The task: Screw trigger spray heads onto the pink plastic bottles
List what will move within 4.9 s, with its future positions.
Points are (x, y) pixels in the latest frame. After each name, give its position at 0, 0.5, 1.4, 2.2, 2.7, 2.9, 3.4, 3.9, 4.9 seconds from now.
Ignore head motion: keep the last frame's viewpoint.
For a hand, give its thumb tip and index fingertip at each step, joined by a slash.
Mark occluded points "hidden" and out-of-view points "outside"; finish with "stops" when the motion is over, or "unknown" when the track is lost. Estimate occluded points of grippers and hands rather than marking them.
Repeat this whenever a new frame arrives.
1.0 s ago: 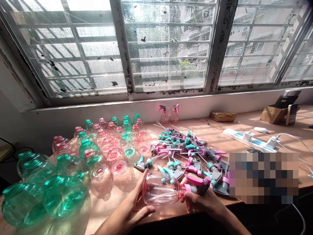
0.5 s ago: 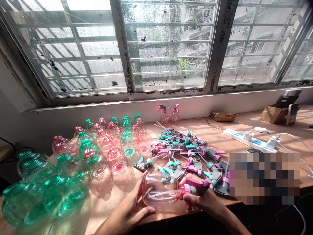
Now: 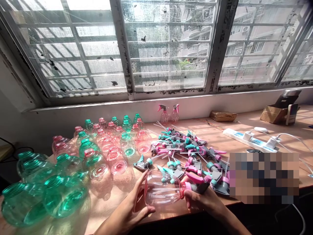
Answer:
right hand: (184, 192)/(181, 191) (181, 194)/(185, 194) (179, 197)/(184, 189) (179, 195)/(184, 190) (180, 191)/(183, 185) (181, 190)/(183, 186) (182, 192)/(183, 197) (183, 190)/(182, 198) (183, 189)/(185, 190)

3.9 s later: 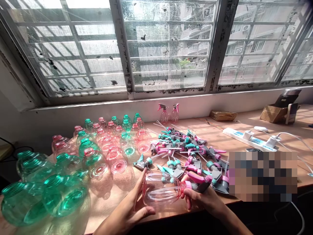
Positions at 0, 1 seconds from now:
right hand: (183, 190)/(182, 198) (183, 188)/(184, 189)

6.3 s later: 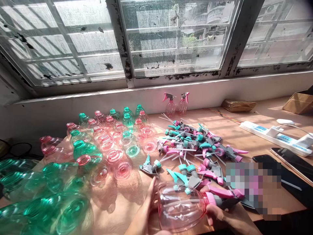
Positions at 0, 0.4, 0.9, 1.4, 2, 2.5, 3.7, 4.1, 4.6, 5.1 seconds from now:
pink and grey trigger spray head: hidden (222, 195) (222, 196) (225, 197) (225, 198) (226, 199) (227, 201) (227, 200) stops
left hand: (171, 227)/(157, 176) (172, 229)/(161, 180) (172, 230)/(159, 179) (170, 228)/(160, 183) (171, 227)/(159, 181) (170, 231)/(161, 184) (170, 231)/(160, 184) (173, 232)/(162, 183) outside/(163, 181) (170, 227)/(159, 181)

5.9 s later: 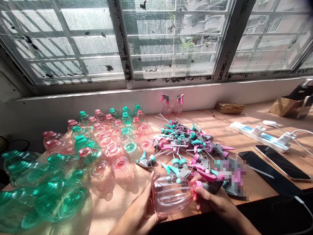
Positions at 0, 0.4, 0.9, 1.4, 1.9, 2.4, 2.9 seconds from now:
left hand: (162, 212)/(155, 173) (165, 222)/(156, 174) (163, 220)/(153, 173) (161, 215)/(153, 174) (160, 210)/(153, 173) (161, 215)/(155, 173) (164, 220)/(154, 174)
right hand: (196, 188)/(192, 184) (195, 190)/(194, 202) (195, 191)/(194, 202) (195, 191)/(194, 204) (195, 192)/(192, 201) (195, 193)/(196, 208) (195, 194)/(197, 207)

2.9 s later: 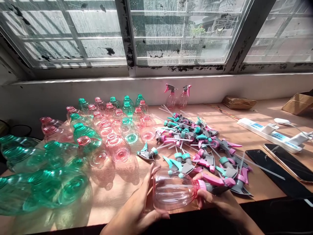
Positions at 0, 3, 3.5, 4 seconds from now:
clear pink plastic bottle: (173, 191) (169, 188) (170, 190) (185, 203)
left hand: (163, 214)/(154, 167) (154, 215)/(149, 177) unknown
right hand: (197, 190)/(198, 203) (192, 191)/(192, 195) stops

